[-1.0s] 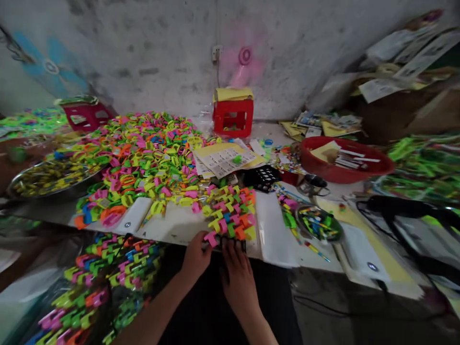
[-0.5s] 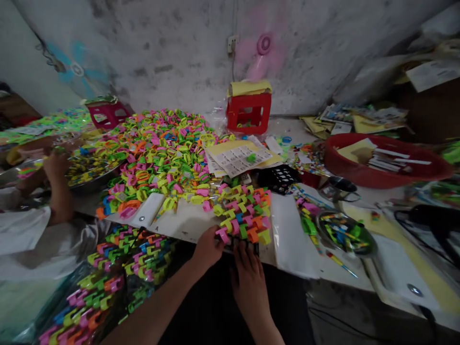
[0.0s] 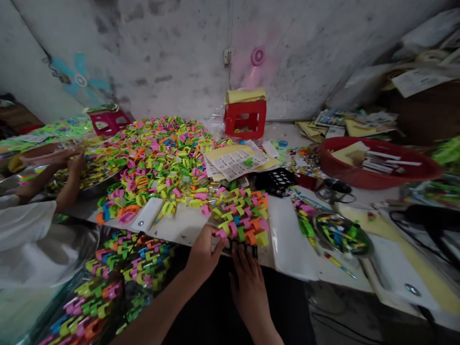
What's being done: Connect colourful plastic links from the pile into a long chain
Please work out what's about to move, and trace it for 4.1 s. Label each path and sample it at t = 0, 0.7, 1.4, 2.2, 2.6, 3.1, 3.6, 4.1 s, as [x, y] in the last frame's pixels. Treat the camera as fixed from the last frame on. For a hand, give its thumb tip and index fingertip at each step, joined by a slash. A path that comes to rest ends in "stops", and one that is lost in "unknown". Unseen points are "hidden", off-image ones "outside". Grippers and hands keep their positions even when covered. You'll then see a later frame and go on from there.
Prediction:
yellow plastic link: hidden hidden hidden [169, 215] [179, 220] [224, 278] [250, 258] [236, 247]
left hand: [225, 239]/[221, 234] [203, 214]/[203, 189] [203, 211]/[194, 192] [170, 208]/[172, 212] [187, 228]/[183, 226] [225, 292]/[230, 270] [225, 241]/[227, 229] [235, 257]/[226, 232]
right hand: [236, 271]/[234, 249] [235, 270]/[234, 248] [236, 270]/[235, 249] [235, 270]/[235, 249] [235, 271]/[233, 250] [232, 292]/[224, 285] [231, 246]/[231, 245] [226, 245]/[221, 243]

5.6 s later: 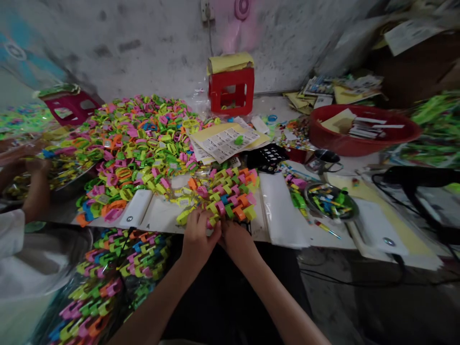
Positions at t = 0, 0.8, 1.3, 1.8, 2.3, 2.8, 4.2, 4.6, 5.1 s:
yellow plastic link: [213, 221] [224, 222] [225, 225] [220, 222] stops
left hand: [217, 222]/[214, 215] [229, 225]/[223, 216] [218, 225]/[218, 221] [184, 217]/[183, 209] [179, 205]/[174, 193] [199, 216]/[201, 194] [180, 190]/[180, 182] [179, 166]/[175, 165] [180, 168]/[177, 164]
right hand: [216, 232]/[218, 225] [222, 231]/[222, 228] [225, 229]/[223, 224] [227, 231]/[224, 224] [233, 249]/[229, 249] [228, 253]/[223, 254] [232, 253]/[227, 255] [231, 255]/[226, 258] [230, 256]/[225, 260]

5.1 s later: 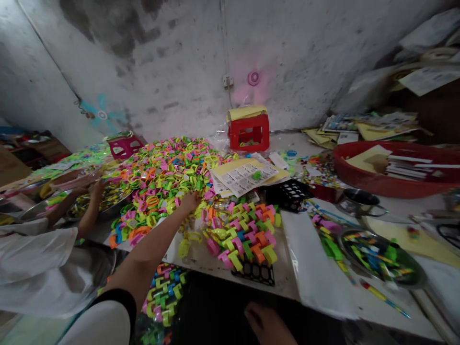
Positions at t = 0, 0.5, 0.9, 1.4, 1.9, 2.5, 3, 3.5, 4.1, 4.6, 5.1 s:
green plastic link: hidden hidden [203, 197] [189, 225] [262, 301] [273, 289] [254, 273] [252, 271] [243, 266] [238, 263] [242, 263]
left hand: [200, 199]/[198, 194] [205, 201]/[203, 198] [204, 196]/[203, 195] [194, 223]/[197, 224] [233, 312]/[229, 318] [238, 265]/[242, 256] [261, 284]/[249, 259] [254, 277]/[250, 261] [242, 267]/[242, 259] [237, 261]/[238, 253] [251, 265]/[242, 260]
right hand: [249, 310]/[243, 316] [248, 309]/[242, 314] [250, 310]/[244, 315] [243, 312]/[241, 322] [231, 314]/[224, 302] [249, 274]/[253, 272] unknown

